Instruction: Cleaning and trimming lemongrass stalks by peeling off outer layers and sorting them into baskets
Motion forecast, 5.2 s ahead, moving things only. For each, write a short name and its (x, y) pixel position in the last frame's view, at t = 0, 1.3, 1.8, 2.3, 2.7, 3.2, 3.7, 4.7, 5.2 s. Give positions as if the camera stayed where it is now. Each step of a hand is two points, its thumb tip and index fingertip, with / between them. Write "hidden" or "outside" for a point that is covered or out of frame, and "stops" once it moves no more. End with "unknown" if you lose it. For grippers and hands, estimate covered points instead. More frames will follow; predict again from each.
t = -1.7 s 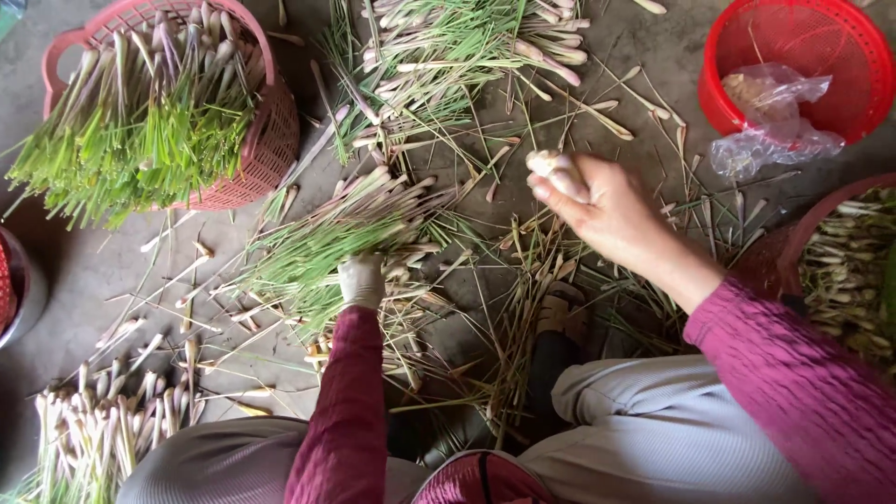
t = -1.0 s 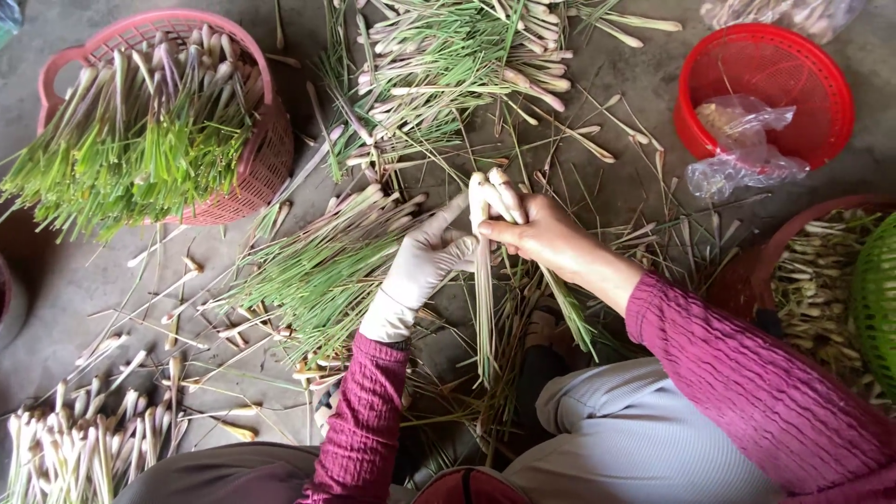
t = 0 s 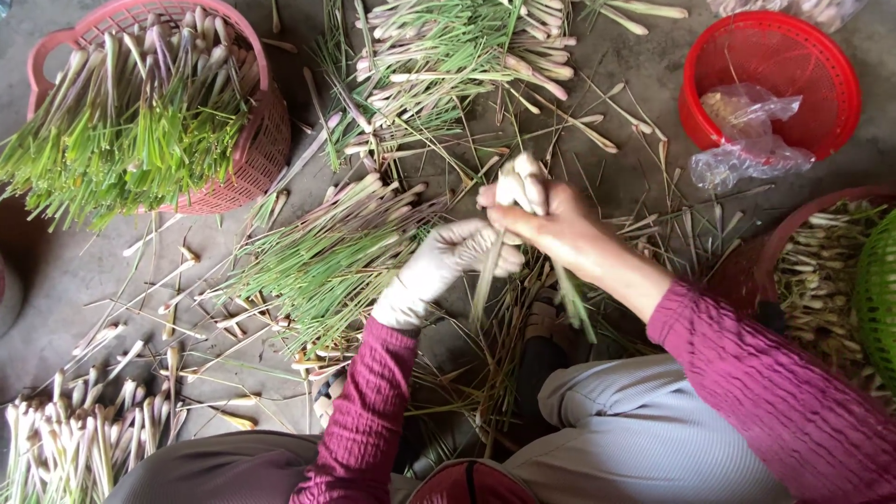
bunch of lemongrass stalks: (529, 199) (511, 208) (551, 191) (560, 187) (525, 203) (528, 205) (514, 204) (509, 213) (517, 202)
left hand: (495, 232)/(505, 239) (391, 209)/(393, 220) (530, 281)/(537, 275) (377, 281)/(372, 269) (445, 242)/(461, 239) (454, 244)/(467, 230) (488, 251)/(479, 245) (491, 253)/(489, 260) (446, 266)/(451, 282)
right hand: (491, 203)/(487, 205) (504, 223)/(506, 213) (510, 197)/(514, 170) (528, 202)/(532, 191) (492, 208)/(499, 207) (493, 216)/(502, 206) (490, 222)/(499, 209) (487, 233)/(494, 224) (501, 214)/(501, 202)

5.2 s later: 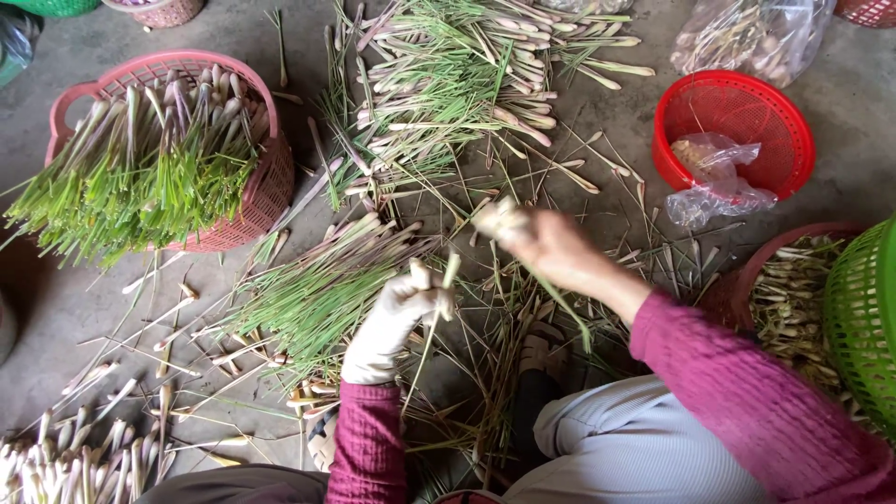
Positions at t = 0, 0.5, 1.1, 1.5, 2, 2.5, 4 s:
bunch of lemongrass stalks: (510, 230) (493, 242) (492, 246) (510, 233) (576, 212) (559, 228) (530, 230)
left hand: (444, 289)/(449, 304) (465, 277)/(472, 267) (466, 273)/(471, 279) (492, 281)/(498, 268) (497, 381)/(507, 375) (516, 261)/(521, 253) (509, 263)/(504, 243)
right hand: (495, 240)/(494, 230) (473, 258)/(478, 249) (474, 262)/(478, 249) (479, 239)/(480, 225) (536, 221)/(552, 202) (531, 236)/(540, 227) (515, 239)/(522, 228)

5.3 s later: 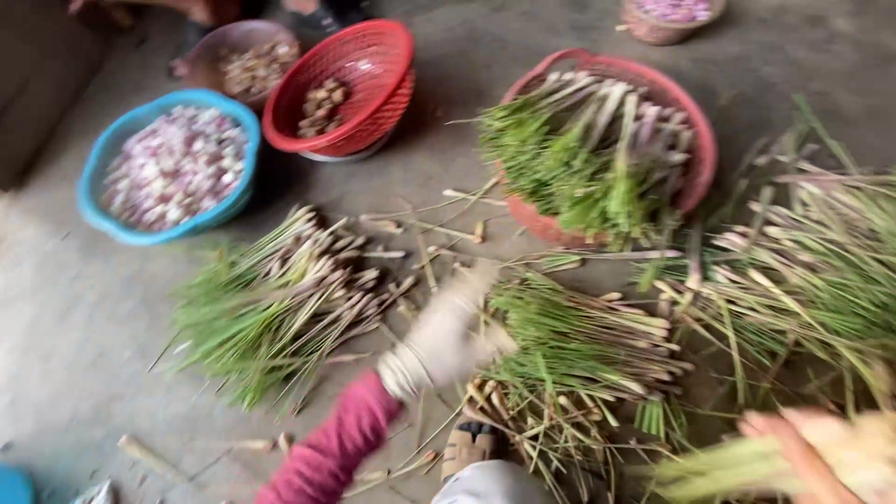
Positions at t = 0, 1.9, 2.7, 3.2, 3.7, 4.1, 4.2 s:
bunch of lemongrass stalks: hidden (642, 384) (642, 445) (677, 469) (633, 452) (708, 494) (711, 496)
left hand: (481, 304)/(494, 278) (681, 369)/(682, 371) (681, 464)/(671, 470) (684, 468)/(675, 470) (668, 448)/(660, 461) (680, 481)/(659, 483) (681, 484)/(665, 485)
right hand: (778, 453)/(776, 422) (746, 413)/(739, 392) (778, 455)/(777, 435) (719, 464)/(715, 471) outside/(783, 487) (722, 474)/(710, 483) (715, 473)/(705, 480)

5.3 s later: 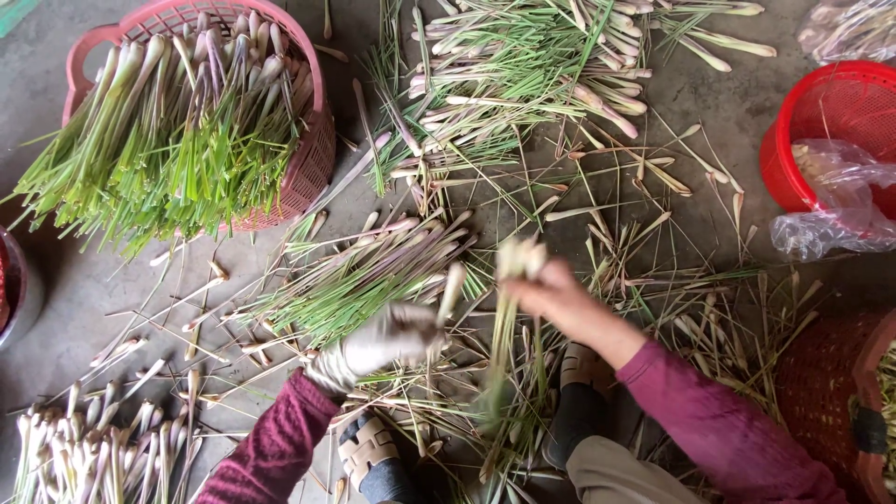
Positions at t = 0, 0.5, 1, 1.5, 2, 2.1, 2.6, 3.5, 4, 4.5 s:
bunch of lemongrass stalks: (512, 287) (634, 238) (576, 278) (566, 281) (524, 281) (521, 279) (531, 268) (550, 251) (532, 271) (561, 259)
left hand: (443, 347)/(446, 350) (440, 287)/(427, 262) (418, 293)/(426, 281) (441, 280)/(443, 250) (460, 276)/(472, 265) (471, 287)/(479, 275) (451, 287)/(457, 281) (434, 238)/(440, 223) (465, 251)/(469, 239) (512, 254)/(514, 243)
right hand: (506, 276)/(509, 279) (631, 209)/(614, 215) (546, 248)/(535, 248) (531, 260)/(524, 257) (490, 261)/(487, 258) (483, 260)/(489, 265) (523, 265)/(523, 262) (528, 235)/(530, 226) (497, 263)/(510, 272) (535, 243)/(533, 240)

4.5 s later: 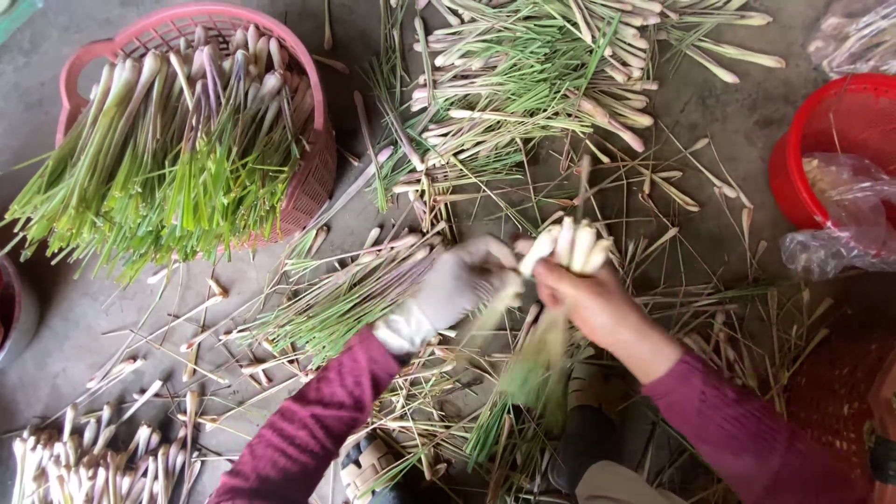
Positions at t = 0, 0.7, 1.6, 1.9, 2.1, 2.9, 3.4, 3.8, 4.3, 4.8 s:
bunch of lemongrass stalks: (563, 280) (535, 287) (541, 280) (581, 263) (585, 260) (540, 241) (537, 303) (511, 347) (504, 333) (480, 376)
left hand: (512, 272)/(513, 261) (470, 294)/(476, 281) (503, 289)/(509, 282) (434, 281)/(416, 269) (430, 299)/(425, 275) (419, 249)/(409, 226) (427, 289)/(448, 260) (434, 335)/(485, 384) (449, 362)/(439, 332) (440, 387)/(428, 397)
right hand: (535, 264)/(533, 261) (501, 270)/(503, 254) (515, 260)/(516, 254) (566, 239)/(559, 240) (563, 242)/(558, 238) (492, 231)/(498, 207) (508, 281)/(511, 257) (464, 357)/(463, 326) (458, 330)/(461, 304) (433, 430)/(443, 367)

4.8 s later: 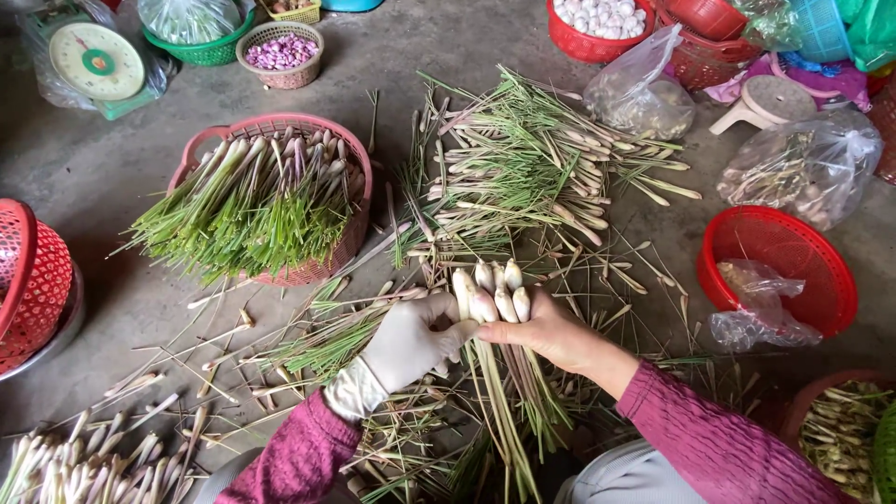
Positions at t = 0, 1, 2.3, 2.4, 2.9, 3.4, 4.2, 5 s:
bunch of lemongrass stalks: (496, 325) (458, 220) (264, 180) stops
small bunch of lemongrass stalks: hidden hidden (429, 296) (452, 288) (534, 341) (561, 353) (543, 347) (569, 322)
left hand: (471, 326)/(462, 334) (396, 269)/(421, 208) (431, 293)/(428, 288) (454, 286)/(456, 282) (497, 301)/(506, 300) (553, 344)/(548, 332) (544, 355)/(557, 355) (520, 333)/(503, 350)
right hand: (469, 339)/(476, 310) (536, 258)/(539, 213) (507, 316)/(502, 305) (501, 299)/(498, 287) (541, 309)/(537, 296) (559, 331)/(557, 328) (540, 331)/(543, 330) (568, 324)/(571, 324)

